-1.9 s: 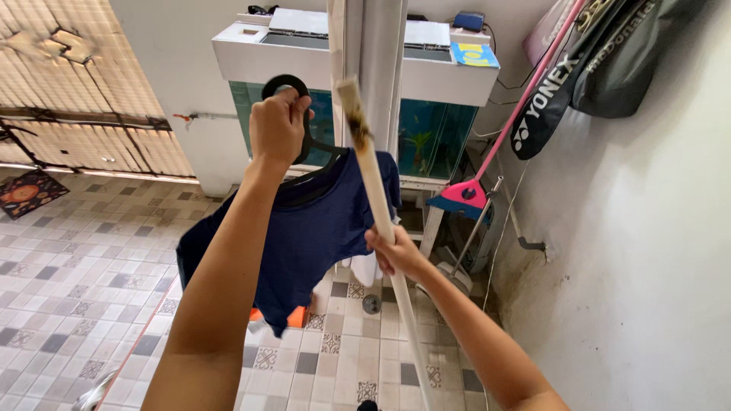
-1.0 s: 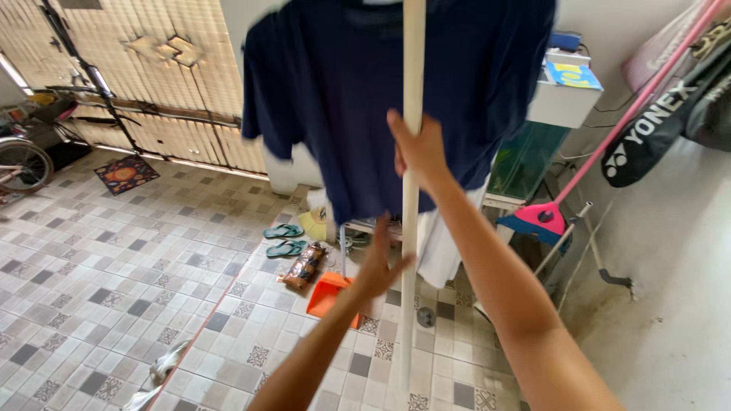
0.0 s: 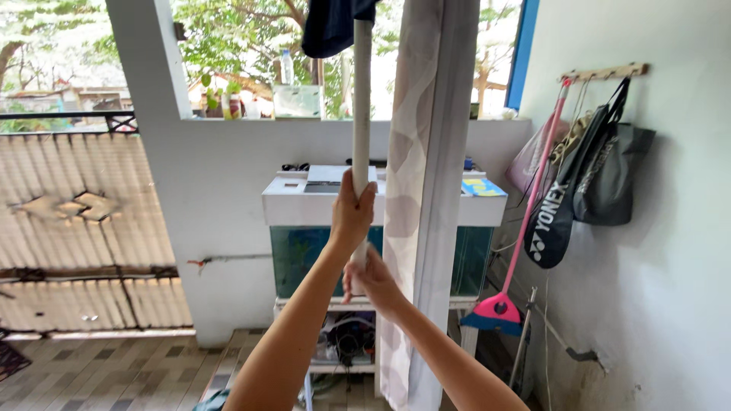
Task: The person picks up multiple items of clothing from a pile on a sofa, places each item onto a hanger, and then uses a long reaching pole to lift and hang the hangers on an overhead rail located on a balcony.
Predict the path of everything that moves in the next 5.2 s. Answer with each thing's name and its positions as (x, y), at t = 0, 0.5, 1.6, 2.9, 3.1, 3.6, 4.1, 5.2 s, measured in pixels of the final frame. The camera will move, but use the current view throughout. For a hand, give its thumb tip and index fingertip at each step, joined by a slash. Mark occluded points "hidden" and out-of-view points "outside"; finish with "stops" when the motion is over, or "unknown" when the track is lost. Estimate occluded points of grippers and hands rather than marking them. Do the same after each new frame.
long white reaching pole: (361, 103) outside (402, 35) outside outside outside outside outside
left hand: (375, 185)/(364, 173) (377, 138)/(354, 102) (316, 196)/(314, 182) outside outside outside outside unknown
right hand: (349, 266)/(347, 254) (412, 52)/(415, 51) (385, 77)/(390, 75) outside outside outside outside unknown

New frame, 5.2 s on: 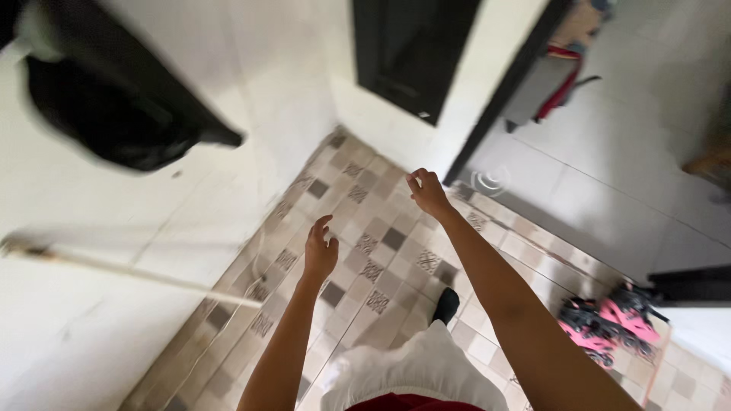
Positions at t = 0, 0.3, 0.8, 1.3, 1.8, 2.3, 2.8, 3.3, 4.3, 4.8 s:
bunch of clothes on hangers: (571, 40) (571, 40) (571, 40) (571, 40) (571, 40) (571, 40) (571, 40) (571, 40) outside outside
brown shirt on a hanger: (580, 21) (580, 21) (580, 21) (580, 21) (580, 21) (580, 21) (580, 21) (580, 21) outside outside
left hand: (332, 240)/(329, 216) (452, 221)/(460, 198) (581, 253)/(598, 237) (664, 215)/(672, 187) (720, 121)/(710, 94) (683, 85)/(667, 63) (582, 58)/(565, 49) (561, 42)/(542, 47) (605, 56)/(588, 70) (670, 18)/(656, 15)
right hand: (407, 177)/(413, 179) (540, 215)/(539, 217) (672, 298)/(661, 300) outside outside outside (626, 23)/(617, 22) (519, 10)/(508, 4) outside outside

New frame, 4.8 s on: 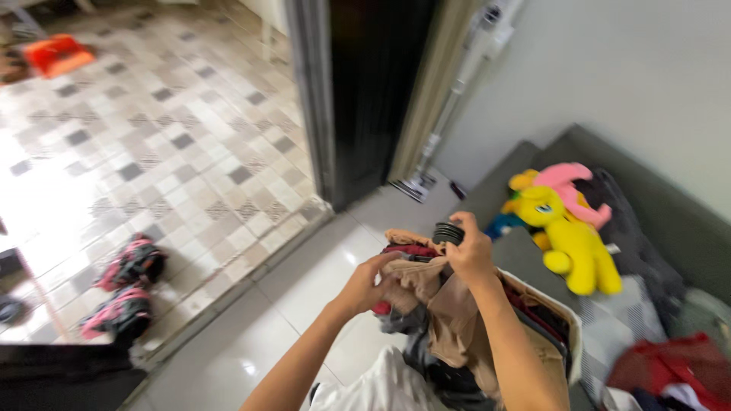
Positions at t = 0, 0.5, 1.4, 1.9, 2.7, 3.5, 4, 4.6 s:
bunch of clothes on hangers: (468, 320) (296, 285) (178, 172) (212, 82) (231, 32) outside outside outside
brown shirt on a hanger: (474, 325) (294, 299) (173, 177) (211, 87) (231, 31) outside outside outside
dark patterned shirt on a hanger: hidden hidden hidden (185, 75) outside hidden hidden outside
left hand: (395, 276)/(398, 252) (265, 242)/(222, 194) (105, 57)/(78, 37) (182, 8)/outside outside outside outside outside
right hand: (452, 236)/(455, 216) (231, 181)/(229, 158) (48, 24)/outside outside outside outside outside outside

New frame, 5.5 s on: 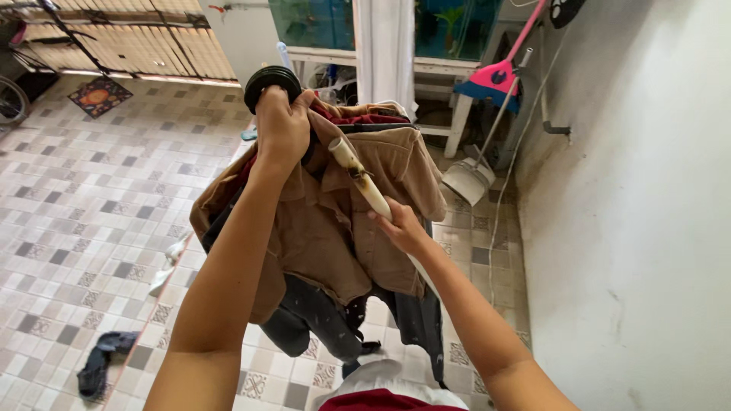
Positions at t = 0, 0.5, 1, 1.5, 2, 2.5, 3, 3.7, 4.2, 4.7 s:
long white reaching pole: (394, 226) (339, 195) (325, 185) (306, 166) (313, 176) (297, 176) (301, 224) (319, 256) (351, 307) (373, 297)
bunch of clothes on hangers: (320, 228) (258, 183) (232, 179) (231, 172) (232, 184) (202, 201) (172, 235) (207, 265) (252, 282) (288, 318)
brown shirt on a hanger: (326, 223) (270, 182) (243, 177) (236, 170) (238, 183) (214, 201) (184, 232) (219, 264) (268, 287) (301, 320)
dark patterned shirt on a hanger: (331, 320) (271, 259) (231, 250) (238, 239) (275, 223) (248, 242) (175, 305) (213, 343) (240, 378) outside
left hand: (313, 91)/(296, 109) (248, 67)/(239, 91) (209, 58)/(210, 92) (192, 63)/(190, 67) (184, 83)/(189, 92) (171, 98)/(173, 104) (167, 136)/(162, 132) (198, 150)/(192, 158) (261, 172)/(254, 174) (308, 194)/(288, 216)
right hand: (369, 216)/(368, 212) (308, 182)/(312, 182) (278, 143)/(283, 154) (258, 109)/(264, 134) (246, 121)/(253, 140) (238, 136)/(250, 153) (248, 186)/(256, 203) (266, 245)/(275, 246) (302, 284)/(311, 289) (332, 290)/(341, 290)

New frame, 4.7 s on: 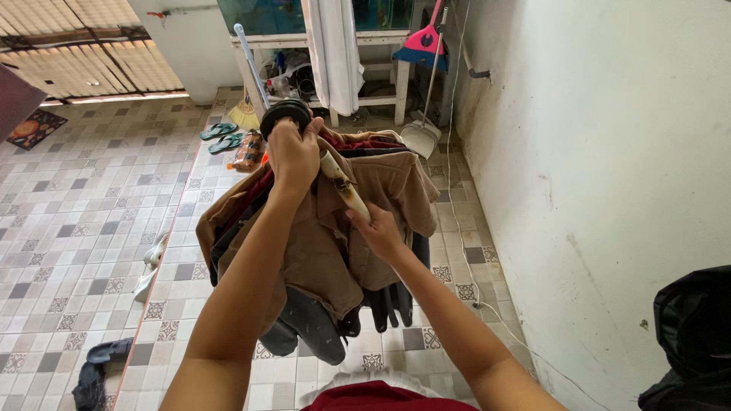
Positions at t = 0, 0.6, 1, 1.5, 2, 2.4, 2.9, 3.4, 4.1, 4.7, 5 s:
long white reaching pole: (377, 234) (404, 220) (424, 178) (336, 159) (308, 118) (328, 85) (352, 115) (388, 27) outside outside outside
bunch of clothes on hangers: (318, 234) (296, 263) (272, 275) (258, 301) (301, 307) (297, 306) (315, 277) (345, 243) (344, 158) (257, 56) (208, 31)
brown shirt on a hanger: (329, 234) (357, 200) (387, 140) (350, 72) (304, 85) (376, 64) (445, 43) outside outside outside hidden
dark patterned shirt on a hanger: (320, 320) (328, 307) (292, 284) (271, 304) (319, 302) (310, 309) (333, 283) (363, 255) (354, 175) (268, 70) (221, 44)
left hand: (322, 116)/(304, 142) (301, 149)/(284, 177) (263, 184)/(262, 185) (308, 216)/(279, 202) (312, 240)/(303, 236) (316, 230)/(306, 231) (354, 160)/(335, 161) (394, 142)/(378, 152) outside outside outside
right hand: (349, 211)/(354, 216) (391, 171)/(389, 179) (410, 107)/(413, 121) (332, 45)/(342, 46) (282, 13)/(297, 30) (309, 181)/(307, 168) (315, 277)/(317, 268) (359, 196)/(357, 181) (377, 136)/(377, 136) outside outside

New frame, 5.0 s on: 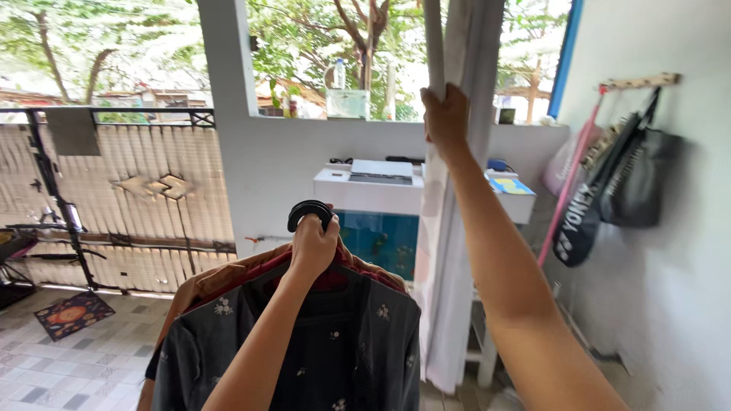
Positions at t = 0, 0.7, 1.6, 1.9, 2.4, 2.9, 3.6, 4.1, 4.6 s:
long white reaching pole: (435, 40) hidden hidden (366, 75) (324, 267) (274, 344) (323, 315) (337, 316) (312, 309)
bunch of clothes on hangers: (286, 337) (255, 271) (245, 279) (237, 296) (219, 324) (204, 321) (133, 369) outside outside
dark patterned shirt on a hanger: (297, 354) (262, 279) (249, 287) (242, 304) (225, 329) (210, 330) (278, 325) (348, 281) (359, 271)
left hand: (336, 216)/(326, 235) (267, 197)/(265, 207) (263, 214)/(257, 227) (250, 216)/(247, 223) (246, 220)/(230, 233) (235, 217)/(219, 230) (226, 263)/(203, 285) (282, 351)/(212, 332) (311, 379)/(296, 362)
right hand: (423, 87)/(427, 97) outside (381, 20)/(383, 20) (357, 97)/(359, 93) (309, 230)/(313, 231) (245, 309)/(252, 309) (310, 257)/(314, 264) (330, 178)/(341, 180) (315, 156)/(317, 158)

